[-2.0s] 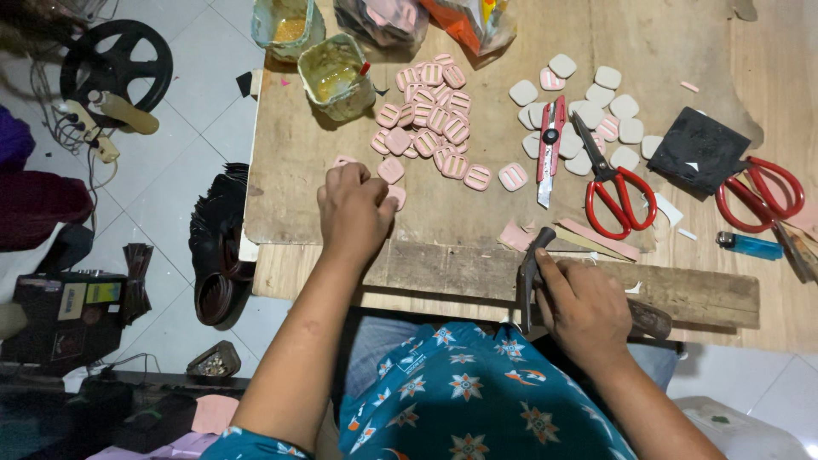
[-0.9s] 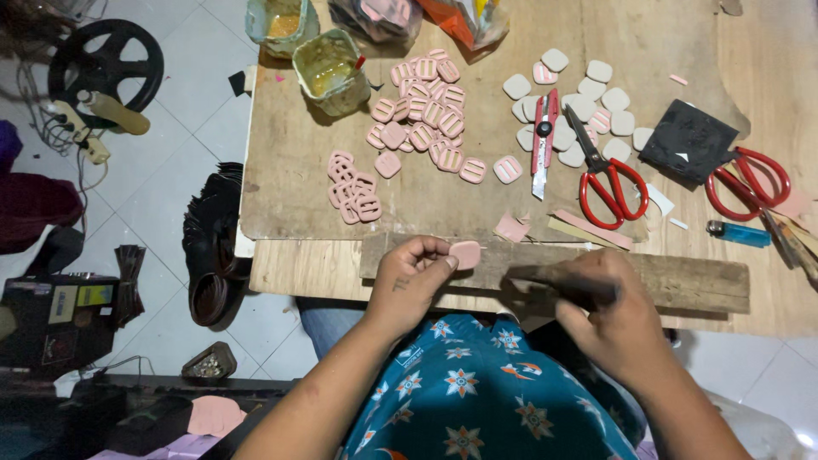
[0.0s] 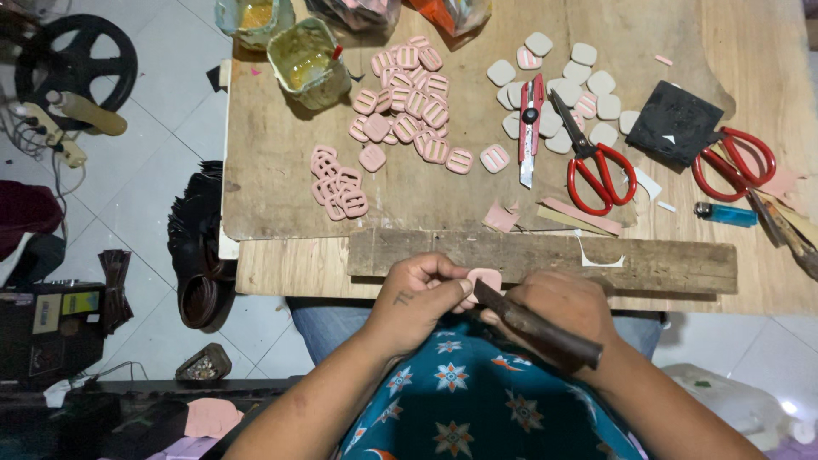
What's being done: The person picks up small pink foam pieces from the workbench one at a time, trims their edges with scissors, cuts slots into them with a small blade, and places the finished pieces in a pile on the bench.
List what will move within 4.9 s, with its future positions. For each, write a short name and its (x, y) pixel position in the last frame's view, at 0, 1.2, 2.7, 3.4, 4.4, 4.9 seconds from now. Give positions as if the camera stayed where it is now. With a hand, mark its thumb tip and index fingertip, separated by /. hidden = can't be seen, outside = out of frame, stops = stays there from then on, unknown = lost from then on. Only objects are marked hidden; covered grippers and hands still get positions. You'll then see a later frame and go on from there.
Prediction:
hammer with dark metal head and wooden handle: (539, 327) (512, 327) (520, 325) (530, 335) (508, 280) (502, 286)
small pink buckle piece: (483, 282) (472, 253) (474, 262) (481, 283) (465, 251) (465, 259)
left hand: (467, 284)/(470, 281) (463, 272)/(464, 265) (463, 265)/(466, 257) (464, 284)/(463, 284) (456, 277)/(453, 259) (466, 283)/(459, 240)
right hand: (487, 322)/(509, 308) (493, 320)/(497, 304) (483, 324)/(493, 304) (483, 323)/(515, 321) (496, 295)/(488, 268) (493, 301)/(484, 267)

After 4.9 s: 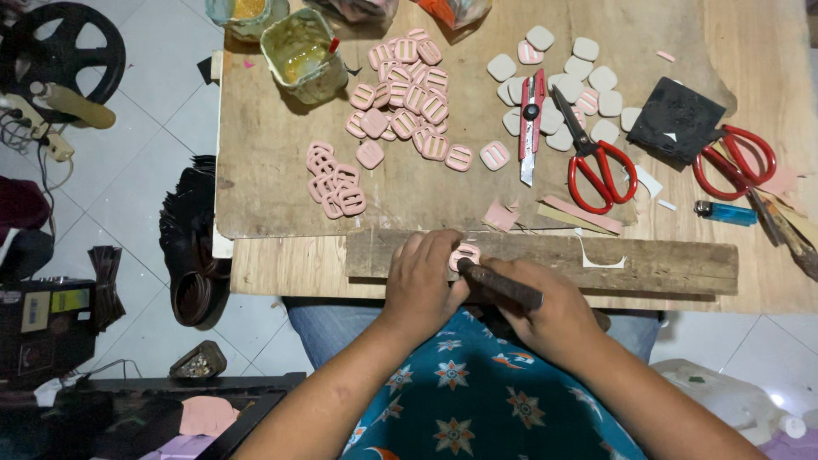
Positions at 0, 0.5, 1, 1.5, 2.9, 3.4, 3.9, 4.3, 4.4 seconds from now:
hammer with dark metal head and wooden handle: (501, 285) (500, 267) (537, 254) (519, 322) (515, 322) (529, 303) (521, 304) (517, 320) (523, 312)
small pink buckle piece: (464, 257) (456, 257) (447, 235) (462, 254) (475, 265) (468, 270) (469, 280) (458, 263) (457, 267)
left hand: (464, 282)/(458, 238) (468, 272)/(456, 233) (437, 238)/(442, 229) (452, 254)/(462, 235) (460, 267)/(470, 255) (457, 272)/(471, 253) (460, 280)/(474, 269) (446, 267)/(463, 244) (446, 271)/(461, 251)
right hand: (492, 300)/(484, 266) (489, 282)/(484, 245) (550, 293)/(565, 250) (507, 323)/(492, 274) (503, 322)/(484, 272) (497, 314)/(494, 274) (494, 311)/(493, 285) (502, 324)/(491, 281) (500, 314)/(498, 279)

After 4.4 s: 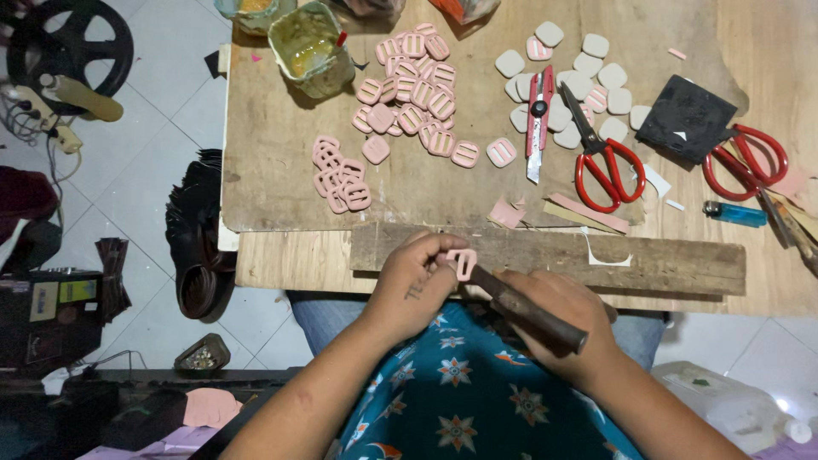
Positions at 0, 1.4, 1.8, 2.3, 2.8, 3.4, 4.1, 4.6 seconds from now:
hammer with dark metal head and wooden handle: (527, 309) (537, 249) (505, 274) (502, 274) (512, 276) (502, 264) (515, 258) (521, 254)
small pink buckle piece: (461, 263) (464, 250) (463, 249) (466, 248) (465, 252) (463, 250) (466, 250) (350, 174)
left hand: (450, 268)/(466, 248) (456, 277)/(455, 261) (457, 275)/(455, 267) (453, 273)/(454, 267) (459, 276)/(455, 269) (461, 277)/(453, 271) (468, 269)/(460, 257) (353, 183)/(346, 167)
right hand: (504, 311)/(503, 276) (524, 277)/(532, 237) (504, 294)/(489, 250) (502, 293)/(485, 253) (514, 300)/(497, 254) (499, 288)/(488, 247) (521, 269)/(502, 228) (523, 255)/(514, 231)

